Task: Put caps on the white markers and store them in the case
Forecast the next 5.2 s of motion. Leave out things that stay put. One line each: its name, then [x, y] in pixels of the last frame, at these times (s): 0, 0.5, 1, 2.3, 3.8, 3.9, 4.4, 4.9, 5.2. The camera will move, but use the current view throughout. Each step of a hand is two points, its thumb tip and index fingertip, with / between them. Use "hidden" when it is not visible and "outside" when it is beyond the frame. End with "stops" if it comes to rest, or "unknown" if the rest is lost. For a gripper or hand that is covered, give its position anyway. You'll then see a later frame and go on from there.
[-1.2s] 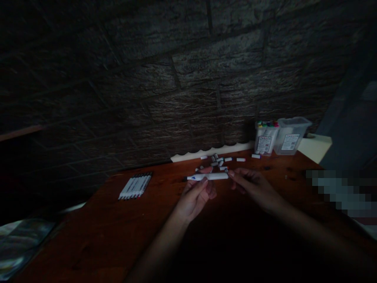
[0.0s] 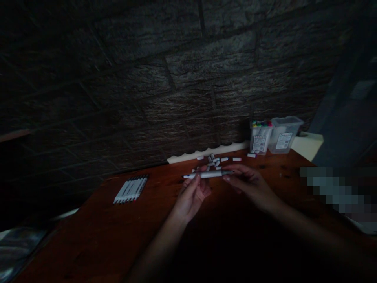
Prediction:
white dual-tip marker: [207, 175] [210, 176] [214, 173] [214, 174] [230, 163] [230, 164] [230, 166] stops
white dual-tip marker: [141, 187] [141, 187] [141, 187] [141, 187] [139, 188] [140, 188] [143, 186] [191, 184] [206, 180]
left hand: [200, 175]/[204, 171] [201, 173]/[205, 172] [203, 174]/[207, 173] [204, 174]/[208, 177] [160, 180]/[152, 181] [160, 182]/[153, 183] [158, 182]/[157, 179] [169, 179]/[170, 174] [201, 179]/[195, 174]
right hand: [225, 180]/[221, 171] [225, 182]/[221, 173] [226, 177]/[222, 168] [227, 176]/[222, 170] [241, 157]/[238, 163] [240, 158]/[237, 164] [240, 157]/[237, 166] stops

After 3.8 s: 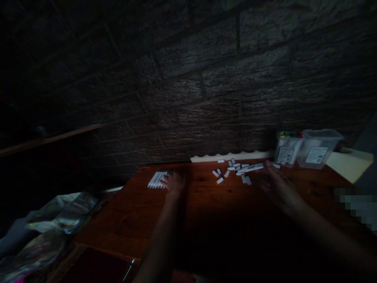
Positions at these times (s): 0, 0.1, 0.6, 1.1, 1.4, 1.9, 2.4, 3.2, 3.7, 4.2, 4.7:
white dual-tip marker: [252, 168] [252, 169] [252, 171] [250, 171] [251, 171] [251, 173] [252, 170] [257, 171] [256, 176] stops
white dual-tip marker: [169, 178] [170, 177] [172, 176] [212, 182] [227, 180] [217, 182] [211, 181] [233, 181] [236, 186] [237, 189] [240, 191]
left hand: [184, 174]/[177, 174] [184, 175]/[178, 175] [182, 175]/[181, 173] [192, 174]/[192, 170] [222, 179]/[216, 173] [221, 181]/[218, 183] [213, 182]/[211, 178] [231, 185]/[234, 176] [235, 190]/[237, 178] [237, 191]/[241, 183] [238, 192]/[241, 185]
right hand: [264, 164]/[260, 169] [263, 164]/[259, 169] [264, 163]/[260, 172] [263, 164]/[260, 173] [263, 164]/[261, 172] [263, 164]/[261, 174] [265, 162]/[259, 168] [258, 168]/[253, 168] [252, 176]/[250, 170] [251, 177]/[250, 173] [252, 177]/[251, 174]

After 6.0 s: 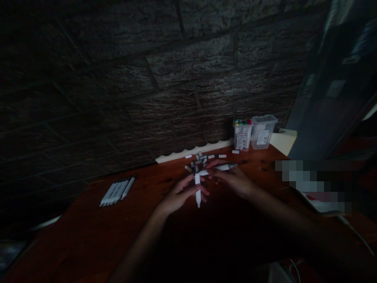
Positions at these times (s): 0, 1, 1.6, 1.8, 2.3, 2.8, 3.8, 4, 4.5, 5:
white dual-tip marker: [214, 170] [215, 169] [219, 165] [218, 167] [219, 165] [219, 161] [216, 164] stops
right hand: [209, 172]/[208, 170] [210, 170]/[208, 168] [215, 160]/[213, 163] [215, 160]/[213, 163] [215, 159]/[213, 164] [218, 157]/[219, 158] [216, 165]/[217, 158] [216, 167]/[215, 154] [215, 168]/[217, 160] [215, 169]/[216, 162]

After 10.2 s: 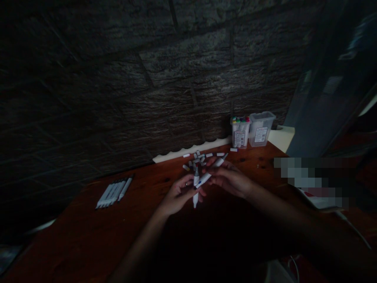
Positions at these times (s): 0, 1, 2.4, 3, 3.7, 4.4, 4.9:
white dual-tip marker: [211, 173] [210, 175] [208, 179] [209, 179] [207, 183] stops
right hand: [210, 171]/[209, 165] [209, 173]/[207, 168] [203, 182]/[203, 178] [204, 180]/[204, 176] [203, 184]/[202, 182] stops

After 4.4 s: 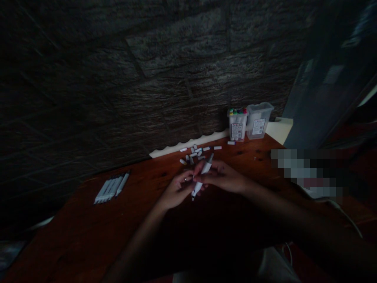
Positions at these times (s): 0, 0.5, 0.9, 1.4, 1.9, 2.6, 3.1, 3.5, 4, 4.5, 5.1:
white dual-tip marker: [202, 178] [202, 178] [204, 174] [212, 159] [211, 156] [212, 153] stops
right hand: [197, 180]/[196, 178] [197, 180]/[197, 177] [199, 175]/[198, 172] [207, 156]/[208, 153] [209, 154]/[209, 151] [211, 150]/[211, 150] stops

